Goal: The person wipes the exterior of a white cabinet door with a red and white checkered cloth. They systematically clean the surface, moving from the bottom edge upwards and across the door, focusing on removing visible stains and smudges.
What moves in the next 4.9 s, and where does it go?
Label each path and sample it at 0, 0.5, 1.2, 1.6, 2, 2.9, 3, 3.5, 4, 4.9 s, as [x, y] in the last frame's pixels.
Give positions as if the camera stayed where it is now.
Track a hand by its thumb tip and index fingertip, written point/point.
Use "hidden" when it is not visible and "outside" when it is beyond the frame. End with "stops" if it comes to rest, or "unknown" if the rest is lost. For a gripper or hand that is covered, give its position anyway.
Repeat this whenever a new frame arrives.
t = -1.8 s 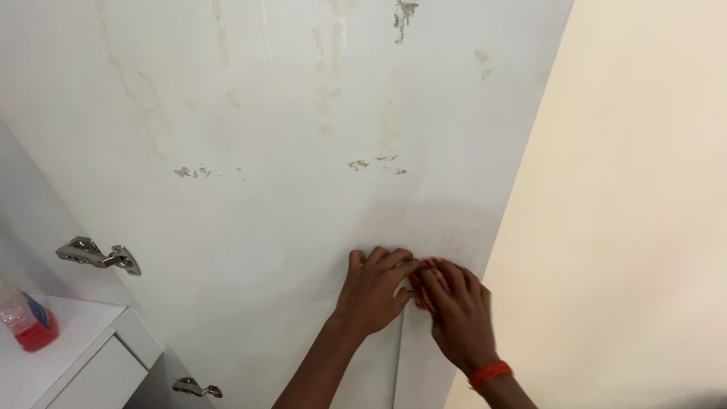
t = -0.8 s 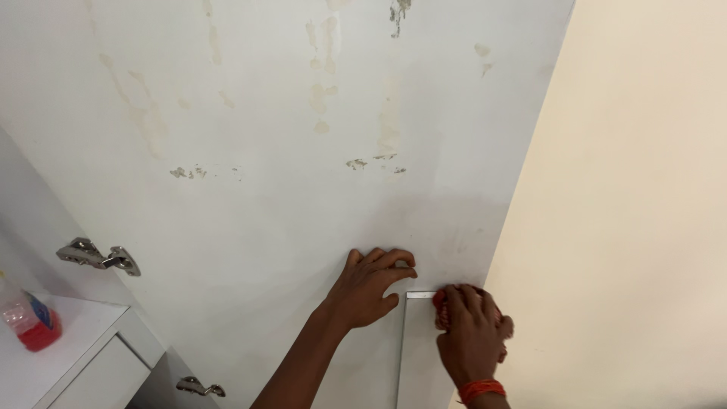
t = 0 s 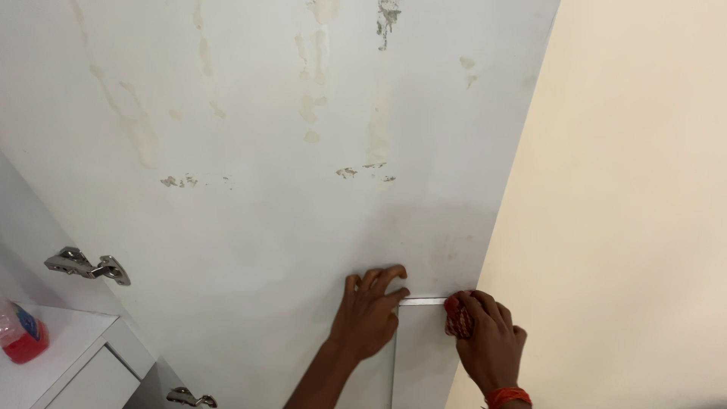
red and white checkered cloth: [460, 315] [453, 344] [452, 327] [441, 351] [442, 341] [421, 365] [428, 355] [451, 340] [453, 332] [449, 338]
left hand: [383, 316]/[404, 298] [399, 321]/[414, 309] [408, 302]/[426, 299] [399, 314]/[426, 299] [397, 325]/[425, 297] [393, 313]/[427, 290] [393, 315]/[427, 291] [396, 317]/[427, 289] [405, 327]/[434, 293] [408, 322]/[440, 290]
right hand: [466, 335]/[463, 293] [457, 331]/[485, 334] [455, 323]/[463, 321] [443, 341]/[446, 336] [441, 329]/[452, 327] [420, 355]/[413, 347] [438, 343]/[426, 337] [455, 329]/[457, 322] [453, 326]/[460, 316] [438, 332]/[442, 318]

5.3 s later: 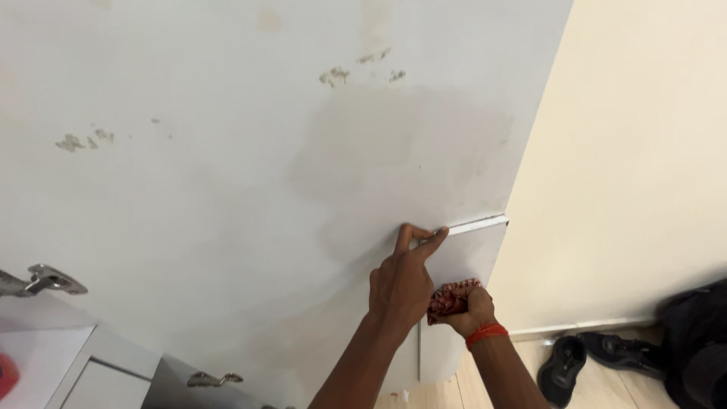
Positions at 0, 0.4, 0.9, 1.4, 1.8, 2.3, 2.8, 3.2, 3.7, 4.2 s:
red and white checkered cloth: [453, 299] [484, 266] [484, 282] [488, 269] [495, 249] [500, 260] [494, 289] [512, 233] [496, 259] [498, 264]
left hand: [414, 264]/[446, 229] [415, 278]/[443, 247] [424, 261]/[431, 256] [438, 272]/[437, 259] [470, 264]/[483, 233] [470, 247]/[492, 230] [475, 250]/[495, 232] [481, 224]/[504, 202] [477, 229]/[498, 210] [476, 238]/[494, 220]
right hand: [456, 288]/[447, 282] [481, 259]/[496, 247] [484, 286]/[487, 254] [492, 279]/[492, 244] [485, 259]/[491, 232] [495, 268]/[497, 238] [493, 296]/[487, 270] [505, 239]/[499, 210] [494, 265]/[488, 234] [501, 273]/[490, 237]

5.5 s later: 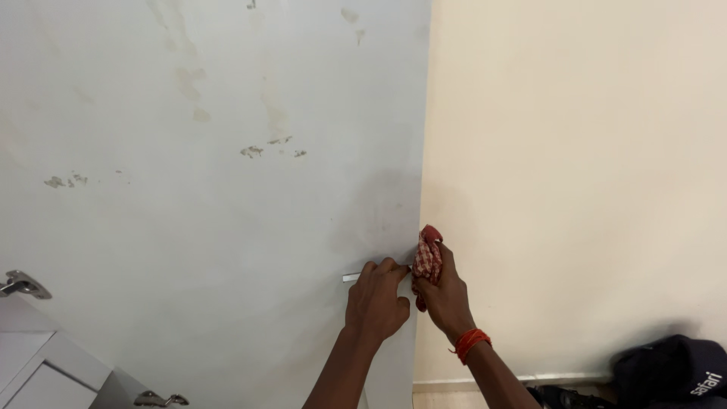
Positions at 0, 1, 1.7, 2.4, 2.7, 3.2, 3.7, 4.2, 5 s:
red and white checkered cloth: [427, 261] [397, 217] [389, 155] [389, 184] [399, 187] [361, 113] [377, 234] [329, 122] [318, 245]
left hand: [396, 301]/[405, 271] [350, 218]/[354, 199] [335, 181]/[313, 101] [321, 188]/[318, 117] [306, 188]/[315, 120] [326, 173]/[281, 116] [362, 255]/[348, 227] [316, 176]/[283, 135] [227, 193]/[164, 166]
right hand: [422, 278]/[435, 242] [390, 219]/[394, 185] [376, 151]/[385, 116] [381, 196]/[391, 160] [392, 207]/[409, 167] [357, 154]/[345, 105] [388, 255]/[358, 233] [331, 141]/[304, 111] [327, 260]/[289, 255]

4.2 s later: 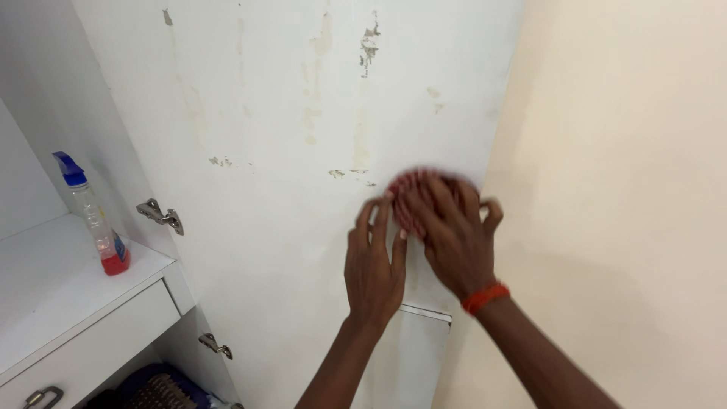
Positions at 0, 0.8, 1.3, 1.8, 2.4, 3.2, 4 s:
red and white checkered cloth: [427, 200] [383, 290] [366, 154] [356, 240] [353, 213] [327, 200] [293, 173]
left hand: [402, 237]/[388, 197] [331, 224]/[298, 191] [327, 222]/[293, 186] [309, 234]/[294, 193] [284, 229]/[258, 202] [270, 233]/[241, 198] [240, 225]/[215, 203]
right hand: [424, 214]/[411, 187] [385, 305]/[357, 289] [346, 192]/[337, 148] [351, 265]/[327, 243] [341, 241]/[329, 201] [313, 225]/[304, 186] [279, 196]/[271, 156]

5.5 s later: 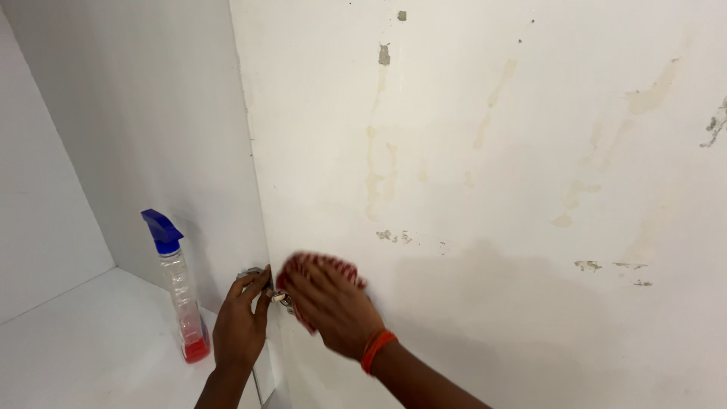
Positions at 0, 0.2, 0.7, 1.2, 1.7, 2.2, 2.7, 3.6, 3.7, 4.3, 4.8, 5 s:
red and white checkered cloth: [318, 286] [312, 281] [291, 215] [324, 326] [361, 236] [516, 189] outside outside outside outside outside outside
left hand: [269, 292]/[269, 270] [266, 289]/[270, 268] [264, 293]/[268, 271] [257, 301]/[266, 273] [330, 252]/[329, 220] [494, 209]/[499, 161] outside outside outside outside outside outside
right hand: [319, 313]/[288, 276] [310, 303]/[279, 273] [271, 243]/[258, 198] [329, 352]/[296, 318] [341, 263]/[336, 221] [482, 224]/[498, 163] [702, 191]/outside outside outside outside outside outside

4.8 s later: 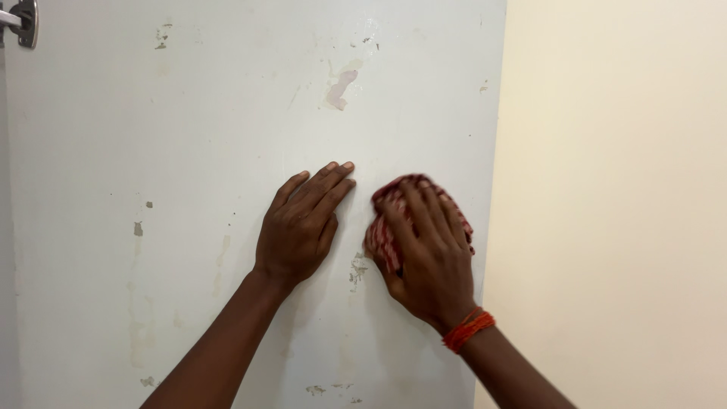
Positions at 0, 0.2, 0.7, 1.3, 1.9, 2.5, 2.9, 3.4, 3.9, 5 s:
red and white checkered cloth: [416, 224] [429, 179] [409, 196] [388, 111] [303, 146] [271, 145] [273, 116] [236, 232] [237, 170] [196, 184]
left hand: [325, 209]/[349, 181] [331, 217]/[355, 186] [333, 221]/[343, 185] [318, 213]/[318, 182] [186, 198]/[177, 163] [185, 184]/[172, 148] [181, 189]/[173, 151] [155, 189]/[153, 153] [134, 192]/[135, 160] [113, 198]/[116, 170]
right hand: [379, 248]/[385, 200] [396, 203]/[406, 153] [368, 220]/[371, 176] [339, 131]/[354, 80] [273, 174]/[269, 130] [251, 170]/[236, 126] [232, 141]/[230, 94] [206, 259]/[191, 226] [191, 202]/[188, 153] [147, 214]/[143, 170]

